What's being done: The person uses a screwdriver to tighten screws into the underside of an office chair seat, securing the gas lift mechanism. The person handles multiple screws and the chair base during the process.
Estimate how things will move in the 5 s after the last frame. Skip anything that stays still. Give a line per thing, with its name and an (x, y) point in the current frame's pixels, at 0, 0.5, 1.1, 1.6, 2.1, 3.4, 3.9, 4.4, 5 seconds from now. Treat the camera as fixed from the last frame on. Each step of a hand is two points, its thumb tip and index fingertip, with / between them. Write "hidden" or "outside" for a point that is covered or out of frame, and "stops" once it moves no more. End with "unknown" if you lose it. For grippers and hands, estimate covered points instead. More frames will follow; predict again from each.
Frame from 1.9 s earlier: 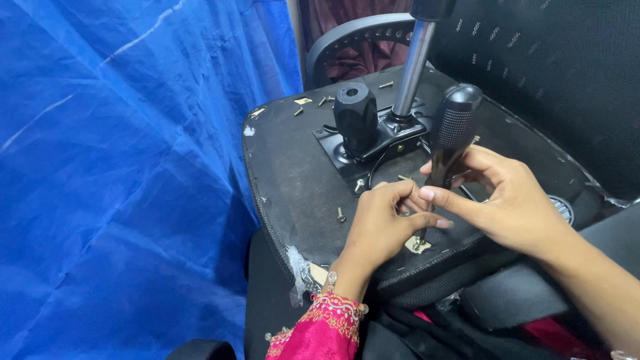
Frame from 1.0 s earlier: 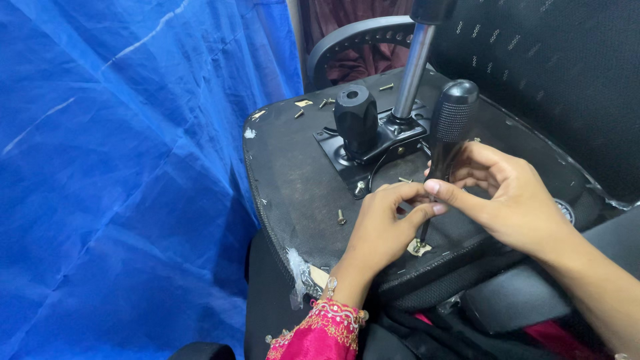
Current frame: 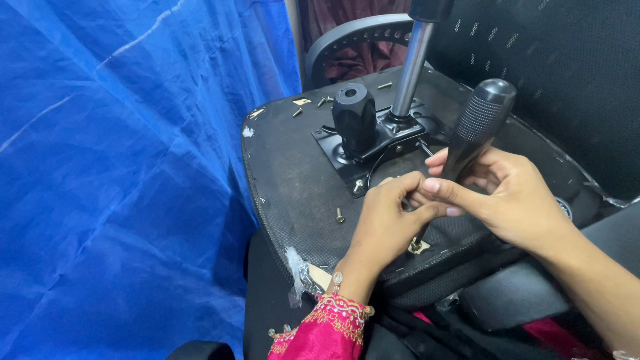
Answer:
black-handled screwdriver: (461, 153) (457, 151) (460, 158) (455, 155) (460, 157) (444, 158) (447, 164) (479, 141) (477, 141)
brass-colored screw: (416, 244) (417, 242) (418, 242) (419, 243) (422, 242) (420, 241) (420, 242) (415, 233) (392, 216)
left hand: (446, 207)/(434, 198) (444, 206)/(437, 184) (441, 206)/(441, 173) (445, 203)/(442, 180) (450, 212)/(447, 175) (436, 200)/(435, 185) (451, 214)/(428, 198) (426, 238)/(412, 232) (385, 215)/(388, 195)
right hand: (436, 188)/(433, 165) (440, 187)/(442, 149) (447, 183)/(445, 153) (442, 189)/(442, 151) (443, 191)/(446, 143) (440, 194)/(431, 162) (440, 187)/(437, 161) (461, 158)/(468, 141) (459, 160)/(464, 141)

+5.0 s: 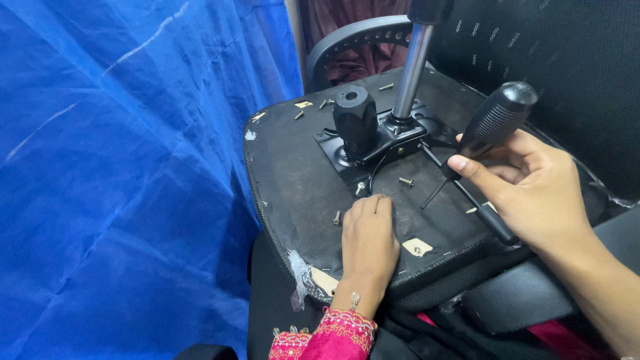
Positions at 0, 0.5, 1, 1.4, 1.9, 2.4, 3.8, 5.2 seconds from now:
black-handled screwdriver: (477, 144) (478, 142) (479, 141) (478, 141) (477, 141) (475, 143) (574, 98) (560, 167)
brass-colored screw: (393, 219) (375, 206) stops
black chair seat with gas lift mechanism: (401, 177) (401, 177) (401, 177) (401, 177) (401, 177) (401, 177) (401, 176) (376, 160)
black mesh-back office chair: (511, 187) (511, 187) (511, 187) (511, 187) (511, 187) (511, 187) (511, 186) (479, 184)
left hand: (386, 218)/(389, 198) (384, 207)/(362, 182) (368, 184)/(358, 183) (363, 186)/(360, 185) (354, 196)/(359, 178) (355, 191)/(358, 176) (362, 183)/(356, 182) (327, 155)/(324, 154)
right hand: (459, 163)/(464, 144) (460, 163)/(467, 142) (459, 163)/(466, 142) (458, 162)/(464, 140) (458, 163)/(465, 142) (458, 164)/(462, 145) (564, 112)/(552, 141) (529, 174)/(538, 176)

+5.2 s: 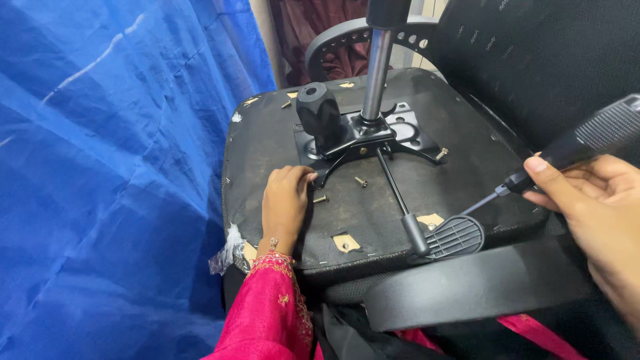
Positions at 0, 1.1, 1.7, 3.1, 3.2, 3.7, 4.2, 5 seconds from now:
black-handled screwdriver: (565, 153) (564, 156) (563, 157) (512, 123) (518, 125) (509, 134) (504, 136) (491, 128)
black chair seat with gas lift mechanism: (368, 171) (365, 168) (365, 168) (364, 169) (365, 169) (364, 172) (372, 165) (381, 156)
black mesh-back office chair: (485, 182) (482, 181) (482, 181) (479, 182) (481, 182) (479, 184) (494, 175) (501, 157)
left hand: (314, 175)/(310, 174) (311, 171)/(312, 166) (317, 172)/(299, 176) (318, 174)/(299, 176) (320, 173)/(299, 172) (300, 160)/(294, 166) (318, 166)/(304, 171) (317, 146)/(310, 143)
right hand: (535, 164)/(542, 164) (532, 167)/(539, 167) (530, 168)/(537, 168) (495, 140)/(504, 134) (501, 137)/(508, 136) (496, 144)/(498, 146) (489, 146)/(484, 146) (484, 152)/(487, 136)

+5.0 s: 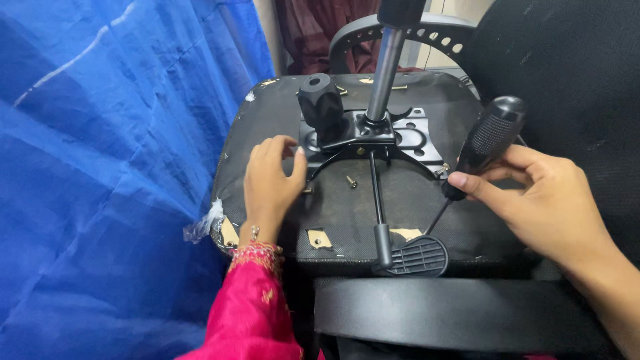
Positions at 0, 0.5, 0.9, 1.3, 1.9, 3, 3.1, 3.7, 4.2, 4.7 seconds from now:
black-handled screwdriver: (473, 160) (470, 165) (473, 166) (475, 166) (475, 168) (468, 169) (473, 170) (475, 174) (475, 171) (499, 156)
black mesh-back office chair: (479, 191) (497, 192) stops
left hand: (301, 151)/(294, 146) (445, 201)/(449, 175) (463, 207)/(456, 179) (465, 205)/(453, 174) (465, 207)/(456, 175) (451, 213)/(449, 186) (454, 210)/(457, 189) (462, 212)/(460, 179) (463, 215)/(457, 183) (483, 202)/(471, 175)
right hand: (460, 183)/(469, 167) (459, 187)/(457, 173) (463, 187)/(461, 171) (463, 186)/(457, 169) (464, 188)/(458, 169) (456, 199)/(457, 166) (458, 191)/(461, 166) (461, 194)/(462, 165) (462, 194)/(462, 164) (484, 164)/(486, 142)

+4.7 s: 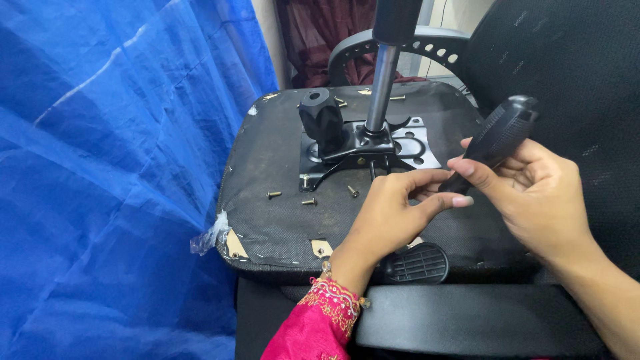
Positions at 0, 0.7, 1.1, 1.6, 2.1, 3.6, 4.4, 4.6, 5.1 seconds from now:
black-handled screwdriver: (479, 160) (457, 173) (452, 173) (450, 174) (451, 176) (444, 175) (448, 181) stops
left hand: (465, 203)/(454, 179) (454, 212)/(444, 175) (452, 221)/(437, 203) (450, 216)/(446, 184) (443, 223)/(434, 201) (432, 225)/(434, 197) (436, 219)/(432, 203) (438, 221)/(432, 203) (436, 222)/(434, 197)
right hand: (465, 168)/(468, 147) (451, 182)/(445, 156) (445, 193)/(439, 156) (440, 203)/(441, 170) (444, 204)/(438, 168) (443, 200)/(434, 168) (439, 207)/(430, 167) (441, 204)/(431, 166) (445, 203)/(435, 167)

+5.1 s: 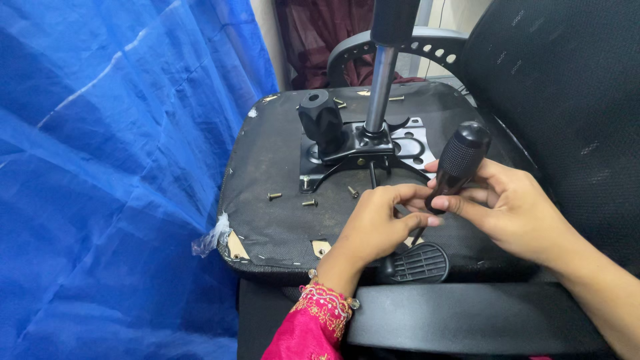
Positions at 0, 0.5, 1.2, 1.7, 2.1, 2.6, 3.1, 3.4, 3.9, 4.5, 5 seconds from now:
left hand: (436, 222)/(434, 197) (439, 220)/(436, 205) (434, 221)/(422, 212) (437, 218)/(434, 207) (438, 217)/(427, 213) (434, 217)/(426, 209) (435, 218)/(428, 216) (436, 216)/(421, 219) (445, 220)/(436, 211) (441, 217)/(435, 207) (435, 212)/(428, 211)
right hand: (445, 203)/(434, 167) (442, 203)/(432, 165) (438, 209)/(435, 190) (444, 200)/(435, 171) (437, 203)/(431, 181) (444, 202)/(431, 177) (440, 193)/(438, 179) (439, 198)/(431, 176) (438, 199)/(437, 180) (438, 202)/(433, 184) (443, 193)/(430, 171)

